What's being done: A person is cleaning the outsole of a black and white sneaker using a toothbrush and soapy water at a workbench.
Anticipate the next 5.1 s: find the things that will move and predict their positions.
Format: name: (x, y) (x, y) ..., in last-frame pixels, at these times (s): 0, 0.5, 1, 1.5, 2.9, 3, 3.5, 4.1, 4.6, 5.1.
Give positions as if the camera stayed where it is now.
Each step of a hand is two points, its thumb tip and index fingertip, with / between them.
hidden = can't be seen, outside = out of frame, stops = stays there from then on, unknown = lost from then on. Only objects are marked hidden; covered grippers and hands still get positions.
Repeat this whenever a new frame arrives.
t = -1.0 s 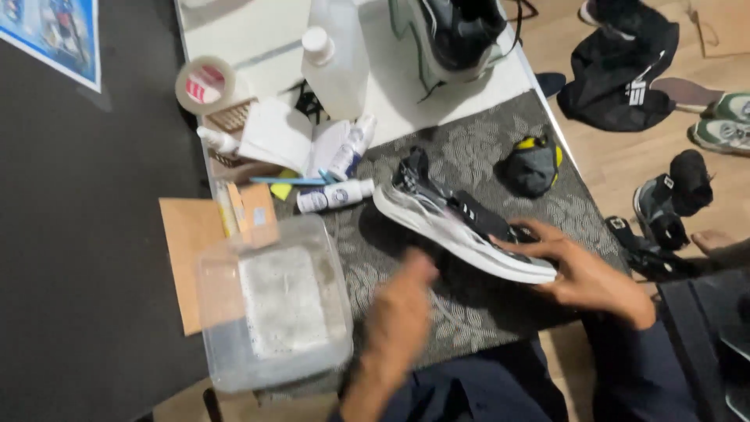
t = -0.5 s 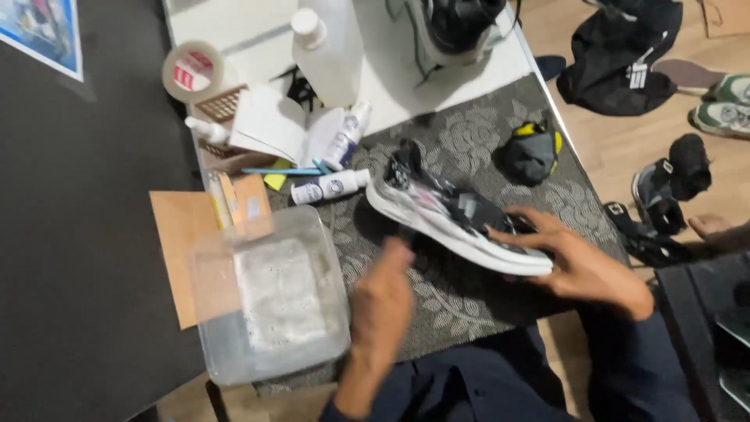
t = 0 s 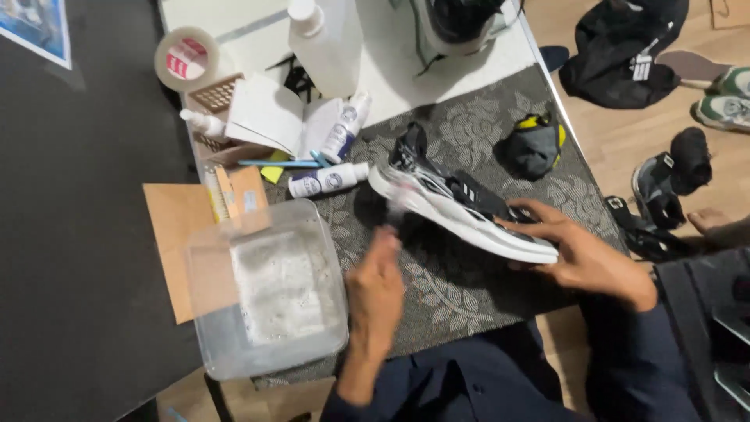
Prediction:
black toothbrush with pink bristles: (393, 220) (382, 212) (425, 239) (444, 250) (403, 225) (477, 269) (389, 214) (466, 256) (410, 232) (392, 224)
left hand: (385, 257)/(392, 232) (376, 242)/(377, 223) (408, 275)/(428, 262) (436, 278)/(450, 275) (398, 255)/(410, 244) (469, 294)/(467, 270) (385, 244)/(388, 224) (462, 282)/(457, 261) (399, 266)/(413, 256) (395, 242)/(398, 247)
right hand: (517, 267)/(494, 226) (516, 262)/(493, 228) (524, 261)/(490, 228) (524, 263)/(490, 231) (523, 261)/(489, 227) (521, 259)/(493, 228) (518, 261)/(491, 228) (531, 261)/(490, 226) (520, 259)/(491, 228) (517, 260)/(492, 227)

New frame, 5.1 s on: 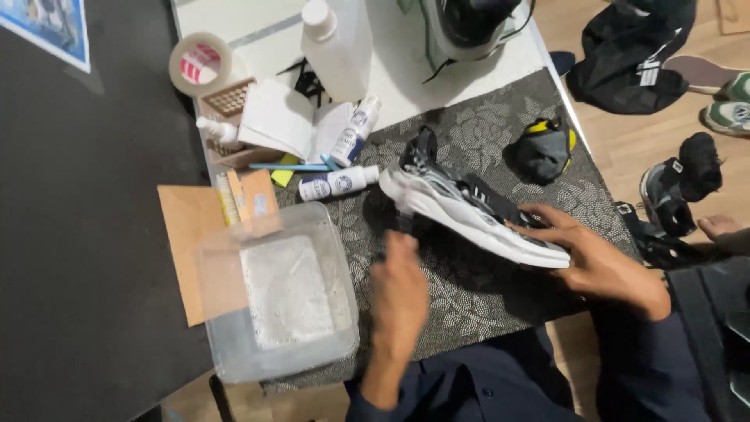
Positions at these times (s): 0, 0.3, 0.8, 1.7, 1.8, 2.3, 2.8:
black toothbrush with pink bristles: (404, 225) (407, 224) (380, 209) (457, 247) (462, 252) (420, 221) (432, 234)
left hand: (408, 243)/(410, 248) (405, 248)/(408, 250) (387, 226)/(388, 231) (463, 271)/(450, 263) (467, 275)/(453, 265) (423, 239)/(418, 242) (437, 250)/(430, 262)
right hand: (531, 263)/(505, 230) (533, 262)/(506, 229) (535, 261)/(505, 229) (547, 259)/(510, 228) stops

